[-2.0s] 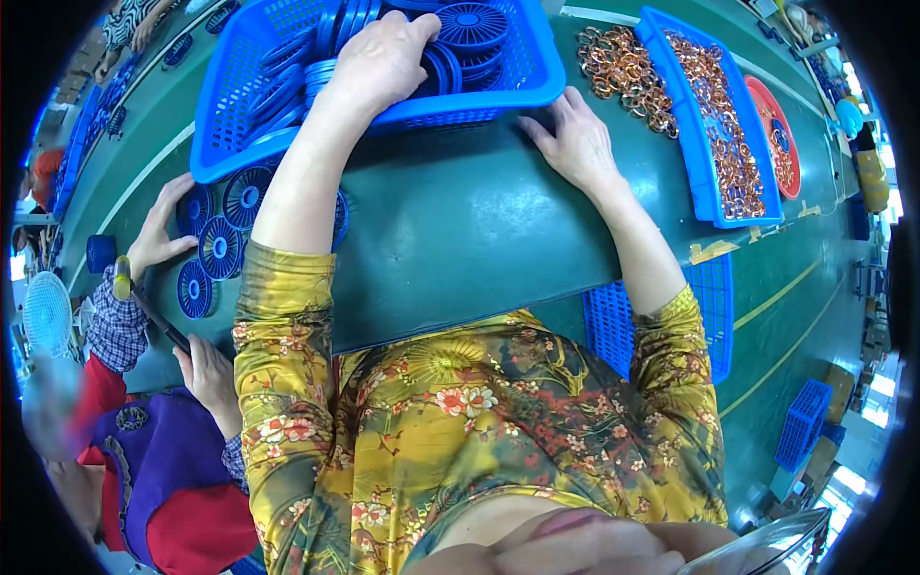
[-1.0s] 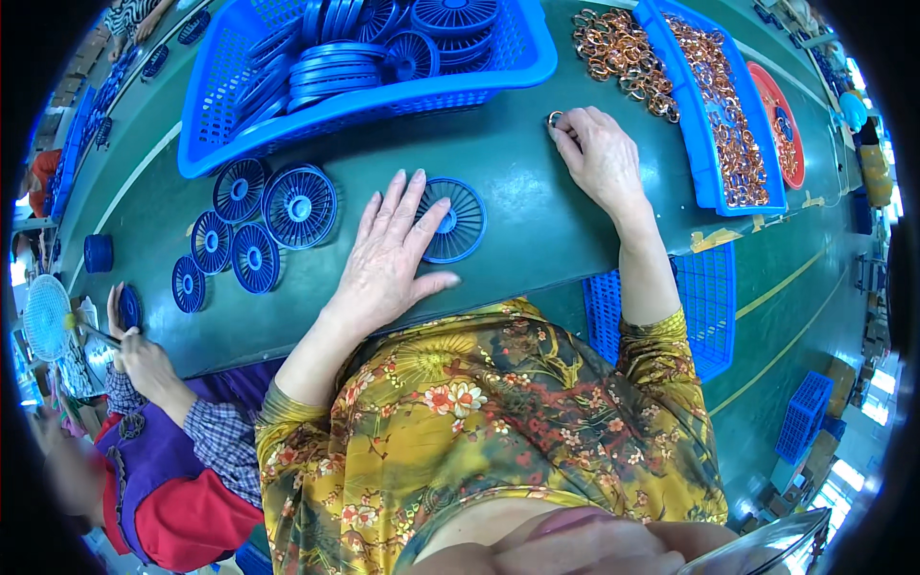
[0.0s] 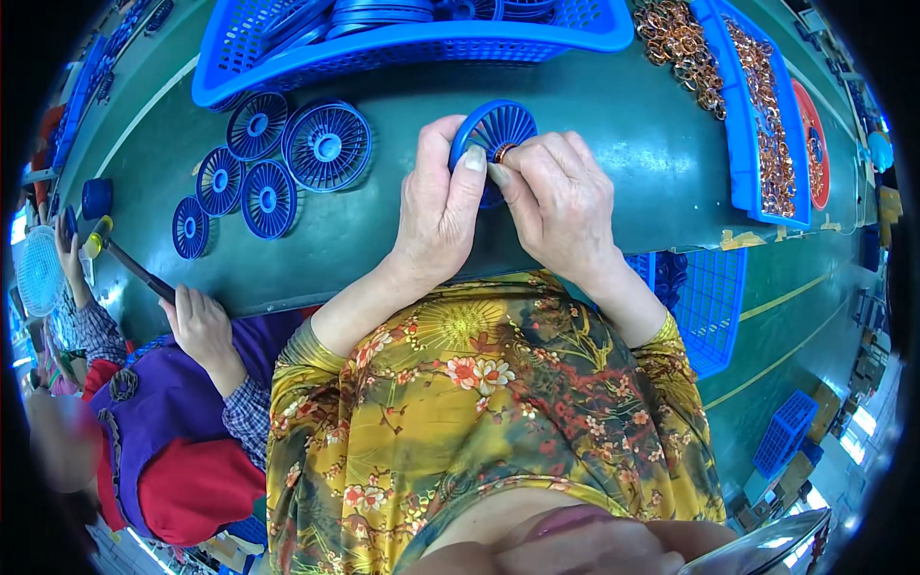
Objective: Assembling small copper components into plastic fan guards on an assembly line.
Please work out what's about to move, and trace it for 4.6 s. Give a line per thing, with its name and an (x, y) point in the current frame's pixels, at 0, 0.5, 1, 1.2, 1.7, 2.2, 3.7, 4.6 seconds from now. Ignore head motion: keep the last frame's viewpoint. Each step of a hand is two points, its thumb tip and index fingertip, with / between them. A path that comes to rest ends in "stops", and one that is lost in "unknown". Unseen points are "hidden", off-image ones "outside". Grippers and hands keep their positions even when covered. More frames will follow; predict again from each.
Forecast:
blue plastic fan guard: (493, 151) (511, 199) (410, 137) (339, 131) (340, 143) hidden hidden hidden
blue plastic fan guard: hidden hidden hidden hidden hidden (426, 74) (509, 151) (518, 211)
copper ring: (503, 152) (529, 201) (418, 142) hidden hidden hidden hidden hidden
copper ring: hidden hidden hidden hidden hidden (657, 100) (525, 157) (517, 208)
left hand: (476, 150)/(471, 122) (515, 193)/(510, 153) (415, 151)/(399, 107) (351, 160)/(341, 118) (426, 2)/outside (418, 55)/(410, 7) (497, 131)/(500, 117) (510, 164)/(528, 169)
right hand: (497, 173)/(512, 167) (509, 225)/(512, 179) (670, 81)/(679, 72) (662, 89)/(673, 94) (662, 89)/(676, 95) (647, 114)/(658, 107) (515, 176)/(531, 172) (520, 242)/(528, 201)

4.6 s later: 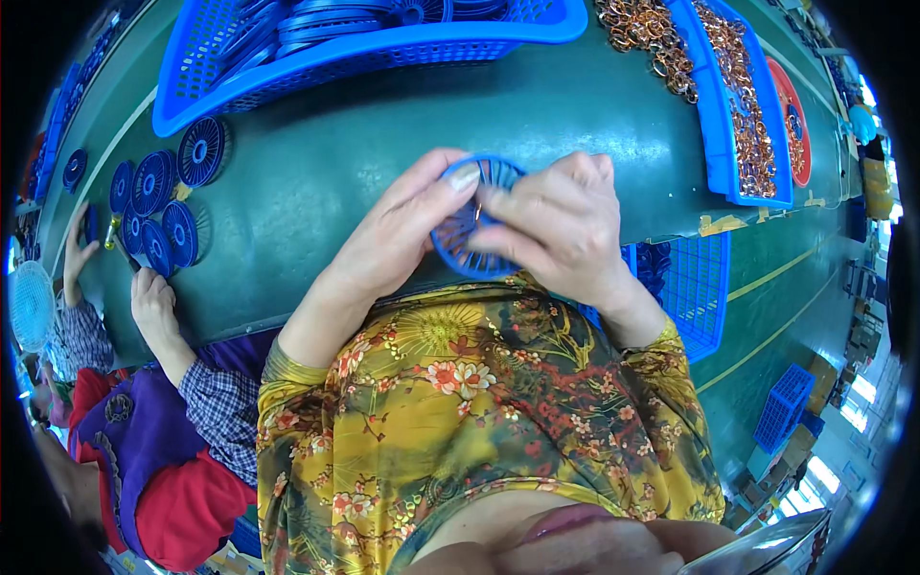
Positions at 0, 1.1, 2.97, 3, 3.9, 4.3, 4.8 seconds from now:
blue plastic fan guard: (482, 216) (463, 222) (242, 178) stops
blue plastic fan guard: hidden hidden (445, 167) (437, 150) (464, 176) (467, 204) (277, 170)
copper ring: (479, 214) (471, 235) hidden hidden hidden hidden hidden
copper ring: hidden hidden (570, 131) (559, 139) (458, 176) (472, 217) hidden
left hand: (466, 170)/(488, 173) (461, 239)/(447, 181) (441, 199)/(435, 160) (431, 183)/(429, 159) (443, 201)/(438, 140) (457, 215)/(441, 162) (293, 193)/(275, 160)
right hand: (484, 248)/(489, 206) (470, 224)/(457, 166) (560, 151)/(576, 144) (548, 158)/(565, 150) (461, 199)/(465, 165) (484, 211)/(466, 162) (660, 74)/(679, 62)

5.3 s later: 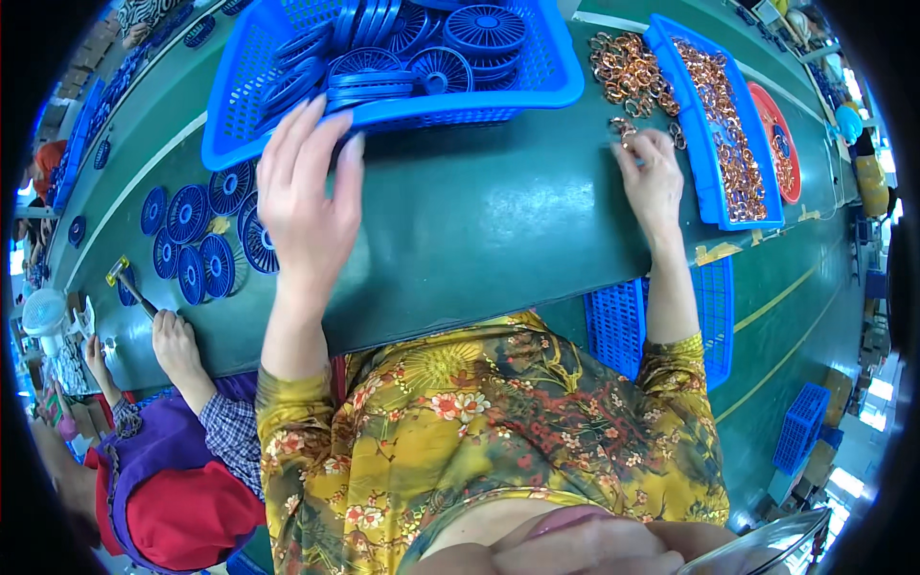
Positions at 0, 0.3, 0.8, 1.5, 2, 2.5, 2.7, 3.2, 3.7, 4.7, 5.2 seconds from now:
blue plastic fan guard: hidden hidden (319, 34) (440, 211) (447, 212) (450, 276) (437, 255) (320, 224) stops
copper ring: (628, 141) (606, 164) (611, 156) (519, 211) (456, 215) (465, 276) (467, 260) hidden hidden hidden hidden
copper ring: hidden hidden hidden hidden hidden hidden hidden hidden (624, 154) (610, 155) (606, 175)
left hand: (357, 141)/(342, 111) (414, 81)/(381, 64) (330, 24)/(313, 7) (411, 194)/(424, 195) (427, 214)/(425, 194) (444, 248)/(455, 224) (453, 256)/(434, 209) (340, 310)/(332, 262) (141, 336)/(138, 332) (418, 88)/(389, 63) (361, 111)/(333, 68)
right hand: (618, 148)/(627, 145) (602, 174)/(609, 167) (606, 173)/(612, 163) (513, 233)/(525, 223) (450, 235)/(464, 230) (465, 290)/(455, 257) (483, 270)/(467, 230) (614, 143)/(624, 147) (623, 139)/(629, 141) (606, 172)/(609, 165) (597, 191)/(601, 172)

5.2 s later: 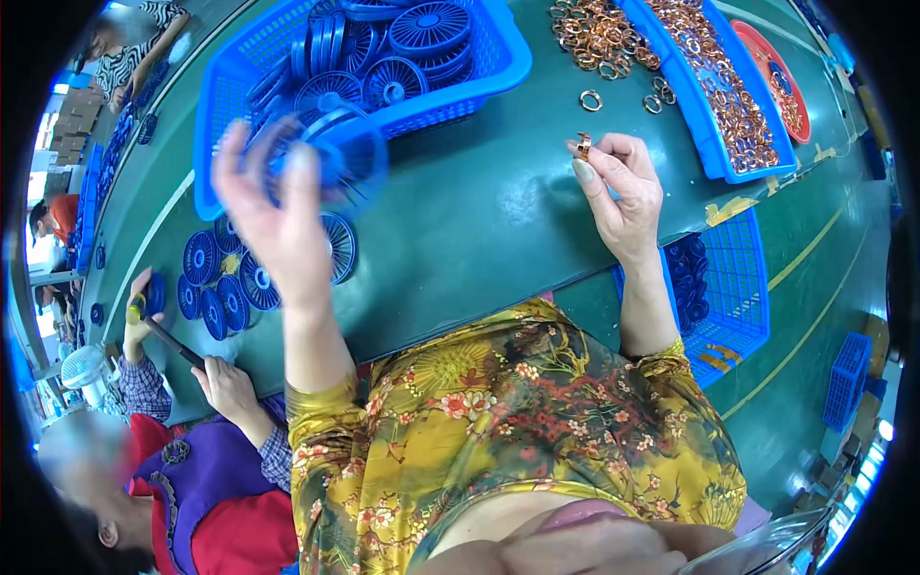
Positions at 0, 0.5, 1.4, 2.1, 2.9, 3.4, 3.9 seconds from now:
blue plastic fan guard: (325, 161) (432, 217) (452, 254) (346, 224) (310, 244) stops
blue plastic fan guard: hidden hidden hidden hidden (354, 98) (466, 220) (430, 198)
blue plastic fan guard: hidden hidden hidden hidden (367, 118) (466, 228) (466, 228)
copper ring: (582, 147) (515, 191) (461, 260) hidden hidden hidden hidden
copper ring: (591, 101) (591, 101) (591, 101) (581, 118) (567, 140) (534, 163) (510, 201)
left hand: (310, 149)/(275, 118) (417, 207)/(425, 208) (446, 242)/(448, 206) (365, 247)/(359, 211) (352, 137)/(322, 118) (444, 211)/(434, 173) (408, 200)/(420, 185)
right hand: (577, 166)/(576, 146) (510, 213)/(516, 199) (463, 274)/(456, 236) (581, 114)/(597, 111) (571, 157)/(575, 148) (540, 182)/(545, 171) (510, 224)/(519, 210)

